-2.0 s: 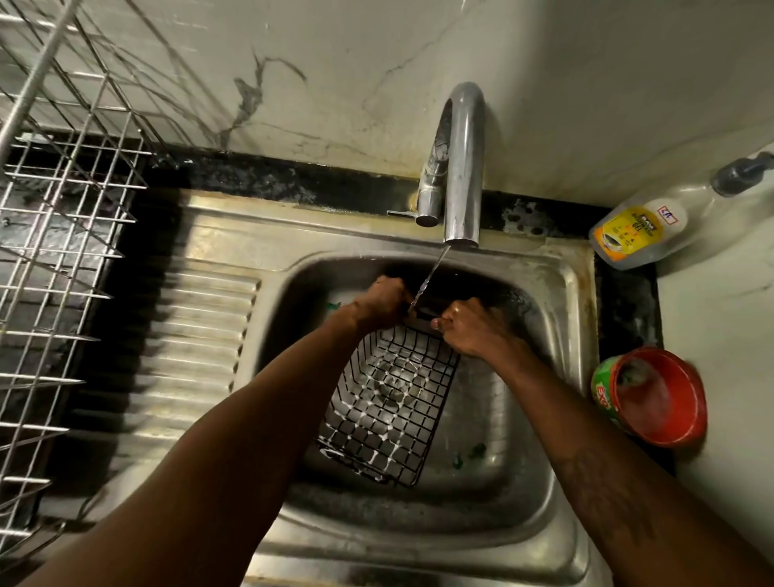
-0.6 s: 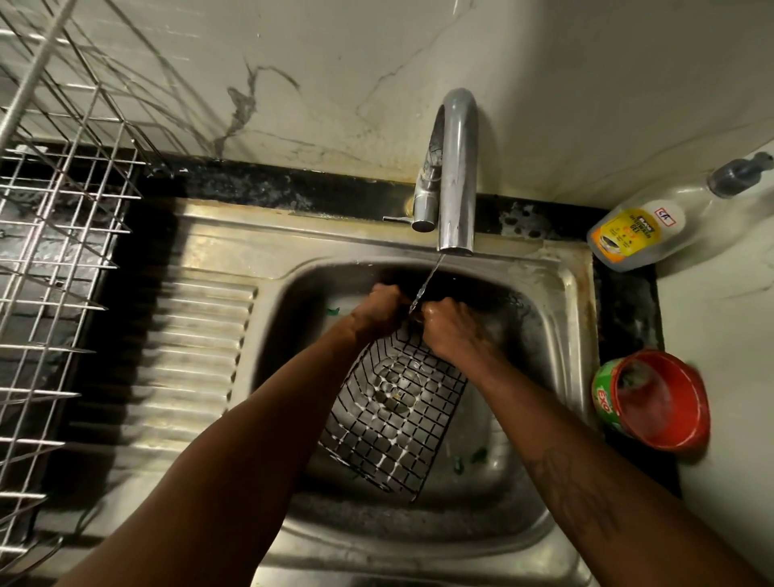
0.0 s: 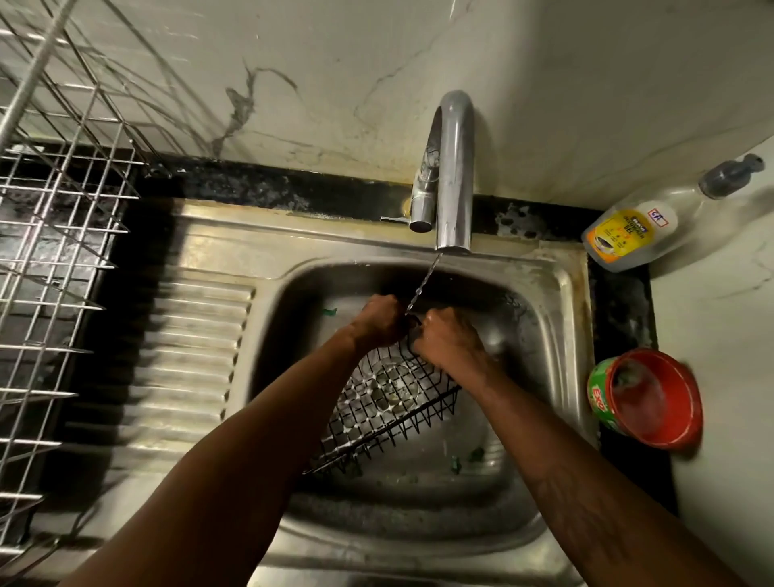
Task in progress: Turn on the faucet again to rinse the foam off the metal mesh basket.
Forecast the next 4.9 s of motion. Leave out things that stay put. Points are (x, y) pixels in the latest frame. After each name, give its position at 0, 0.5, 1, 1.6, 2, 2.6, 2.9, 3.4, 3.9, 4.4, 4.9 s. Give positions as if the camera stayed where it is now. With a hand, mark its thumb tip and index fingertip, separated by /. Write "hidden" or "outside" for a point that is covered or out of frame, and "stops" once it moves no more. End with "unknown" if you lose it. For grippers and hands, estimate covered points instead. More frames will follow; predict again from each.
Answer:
black wire mesh basket: (381, 402) (375, 392) (391, 379) (403, 374) (409, 370) (429, 370) (429, 369) (422, 373) (435, 381) (431, 395) (433, 404)
left hand: (411, 322)/(404, 325) (387, 327)/(389, 325) (393, 319)/(393, 315) (400, 320)/(403, 319) (390, 317)/(391, 316) (385, 317)/(387, 318) (391, 314)/(393, 315) (380, 320)/(382, 321) (392, 321)/(390, 327) (392, 311)/(393, 312) (406, 328)/(388, 333)
right hand: (420, 338)/(425, 338) (424, 332)/(425, 333) (441, 313)/(420, 310) (427, 324)/(416, 330) (429, 318)/(427, 329) (438, 324)/(421, 318) (434, 321)/(416, 316) (403, 320)/(392, 330) (428, 331)/(402, 322) (432, 333)/(418, 325) (427, 335)/(429, 334)

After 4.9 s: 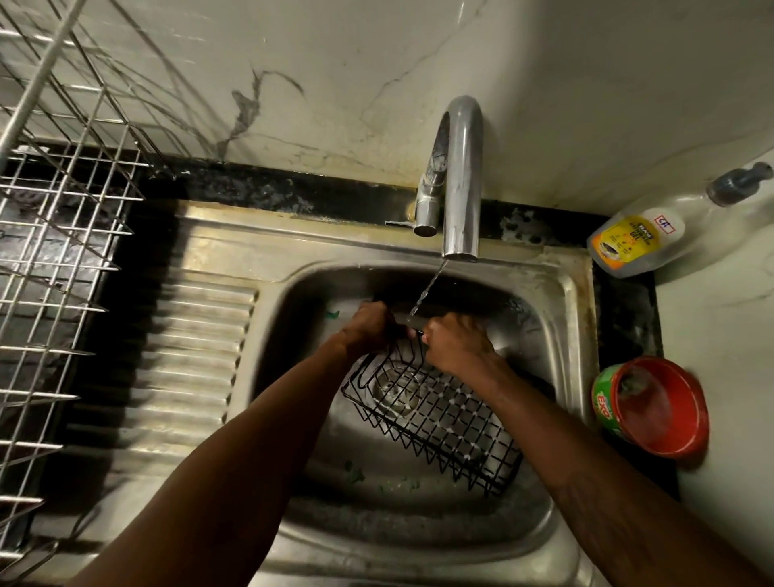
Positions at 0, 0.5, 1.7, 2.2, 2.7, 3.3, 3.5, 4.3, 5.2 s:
black wire mesh basket: (435, 409) (421, 417) (408, 409) (412, 414) (420, 410) (387, 383) (392, 367) (406, 351) (411, 350)
left hand: (409, 332)/(391, 336) (407, 322)/(400, 323) (405, 320)/(400, 322) (408, 330)/(403, 326) (399, 320)/(401, 323) (397, 316)/(396, 314) (365, 328)/(356, 328) (338, 334)/(343, 332) (330, 311)/(339, 336)
right hand: (430, 339)/(432, 338) (432, 349)/(430, 350) (433, 325)/(418, 325) (437, 336)/(418, 336) (434, 322)/(434, 332) (442, 321)/(440, 321) (456, 339)/(455, 335) (460, 337)/(457, 335) (383, 315)/(377, 307)

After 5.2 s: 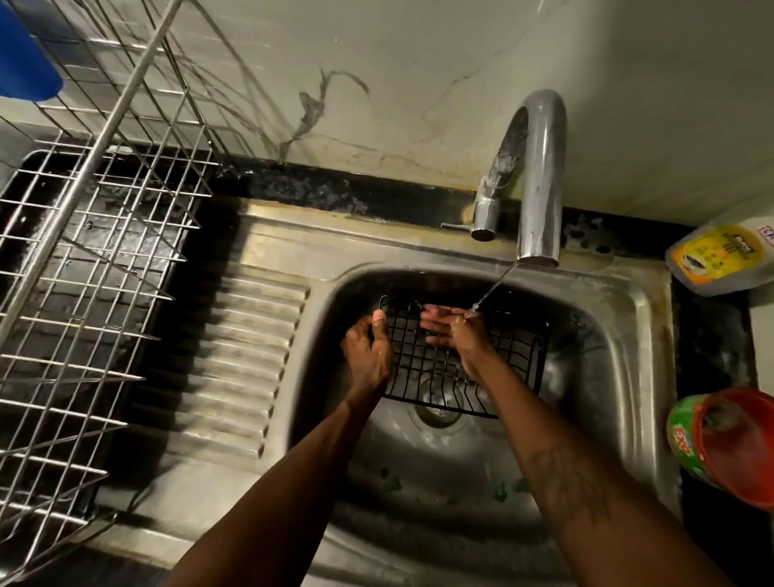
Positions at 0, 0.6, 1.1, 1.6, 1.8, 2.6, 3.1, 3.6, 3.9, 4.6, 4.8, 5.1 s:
black wire mesh basket: (460, 359) (468, 362) (442, 365) (441, 363) (446, 360) (455, 359) (482, 366) (496, 369) (459, 357) (457, 358) (451, 356) (445, 357)
left hand: (378, 313)/(385, 339) (387, 315)/(395, 343) (359, 323)/(369, 349) (363, 317)/(372, 349) (367, 314)/(377, 341) (370, 301)/(381, 310) (405, 309)/(408, 350) (413, 302)/(411, 340) (378, 305)/(389, 320) (374, 303)/(384, 324) (367, 301)/(369, 342) (365, 302)/(363, 348)
right hand: (430, 320)/(424, 312) (437, 326)/(433, 326) (483, 324)/(486, 308) (446, 319)/(441, 311) (452, 331)/(449, 301) (462, 325)/(452, 320) (468, 334)/(457, 325) (458, 361)/(444, 361) (447, 337)/(440, 331) (443, 337)/(433, 335) (453, 331)/(439, 331) (458, 331)/(447, 332)

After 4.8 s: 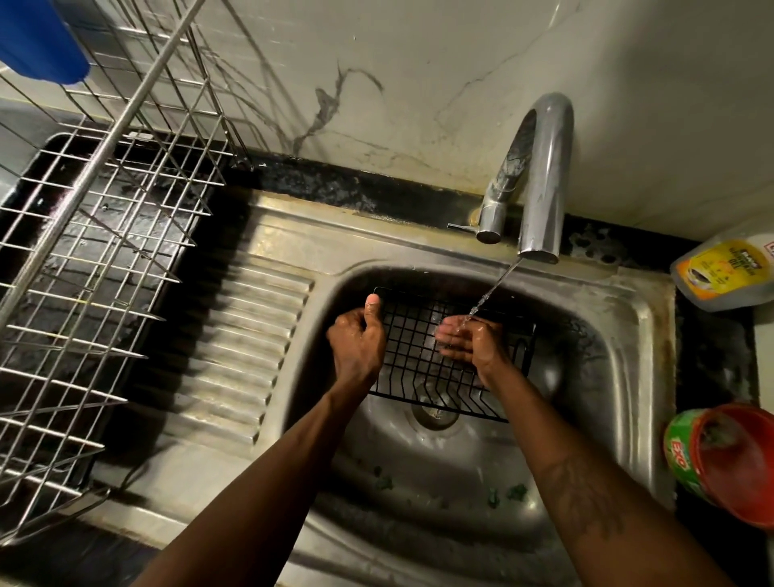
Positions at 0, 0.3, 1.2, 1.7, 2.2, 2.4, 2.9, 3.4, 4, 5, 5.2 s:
black wire mesh basket: (450, 356) (443, 357) (453, 361) (483, 369) (478, 368) (458, 361) (455, 369) (493, 357) (492, 365) (476, 356) (469, 352)
left hand: (370, 297)/(369, 338) (367, 298)/(362, 343) (378, 301)/(385, 334) (405, 305)/(405, 340) (395, 306)/(397, 342) (379, 302)/(388, 334) (382, 313)/(387, 318) (406, 291)/(414, 289) (397, 287)/(417, 314) (384, 289)/(396, 305) (377, 285)/(386, 298)
right hand: (454, 333)/(439, 332) (458, 334)/(447, 334) (445, 339)/(436, 331) (460, 357)/(453, 353) (428, 359)/(421, 353) (451, 327)/(441, 321) (445, 343)/(441, 357) (436, 306)/(447, 322) (429, 307)/(434, 320) (415, 310)/(421, 319) (425, 311)/(441, 322)

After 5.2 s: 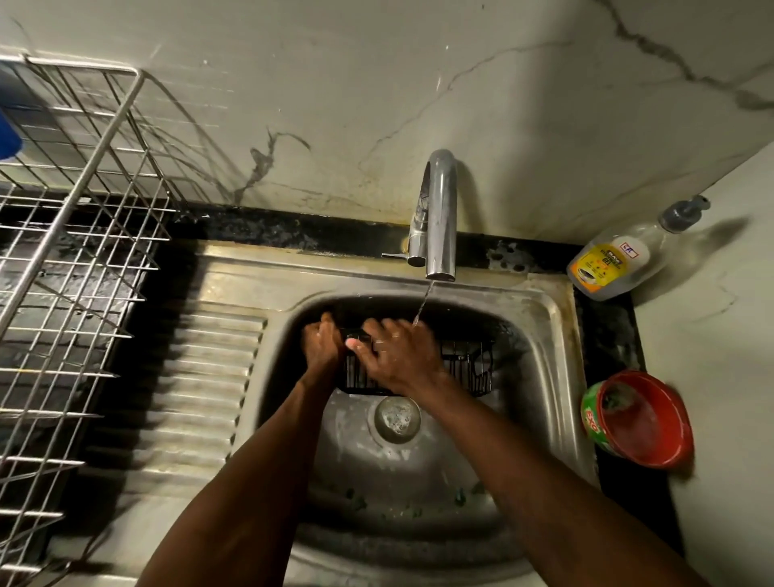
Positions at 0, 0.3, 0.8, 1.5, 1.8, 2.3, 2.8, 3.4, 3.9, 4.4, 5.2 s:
black wire mesh basket: (417, 363) (416, 361) (435, 347) (417, 349) (419, 346) (421, 347) (413, 344) (409, 355) (407, 355) (403, 359) (424, 346)
left hand: (328, 314)/(337, 325) (374, 302)/(374, 332) (389, 295)/(397, 315) (369, 269)/(378, 292) (363, 267)/(372, 305) (376, 269)/(380, 301) (371, 277)/(382, 317) (357, 293)/(355, 304) (351, 301)/(347, 312) (350, 310)/(350, 315) (386, 287)/(399, 312)
right hand: (373, 332)/(390, 340) (435, 308)/(449, 345) (414, 284)/(433, 315) (401, 282)/(422, 310) (381, 281)/(390, 297) (383, 299)/(394, 295) (406, 272)/(422, 302) (441, 296)/(439, 339) (456, 296)/(459, 346) (439, 308)/(455, 347) (425, 273)/(443, 309)

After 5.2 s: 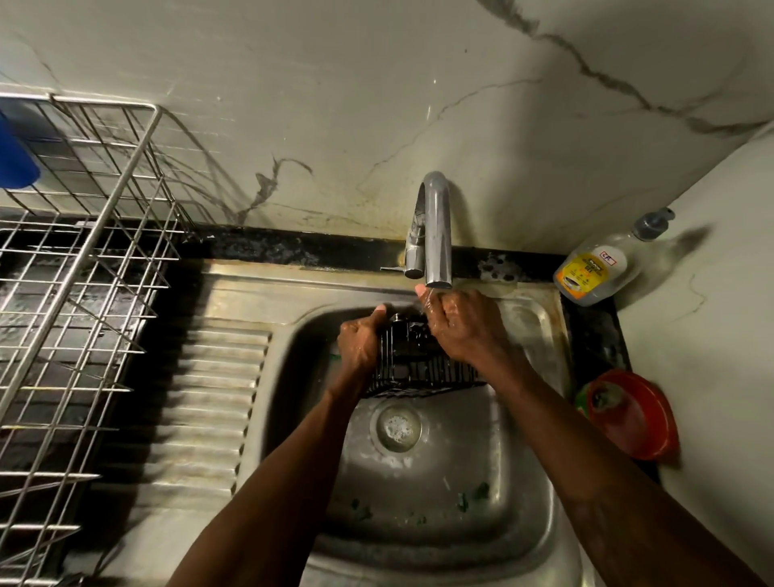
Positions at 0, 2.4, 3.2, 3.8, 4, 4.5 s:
black wire mesh basket: (423, 353) (404, 366) (405, 370) (392, 381) stops
left hand: (385, 299)/(398, 323) (357, 365)/(343, 368) (332, 320)/(339, 332) (317, 332)/(313, 361) (326, 323)/(315, 355) (323, 325)/(316, 364)
right hand: (422, 284)/(440, 317) (411, 324)/(428, 336) (388, 319)/(411, 321) (390, 319)/(419, 322) (441, 332)/(442, 351) (429, 329)/(440, 332)

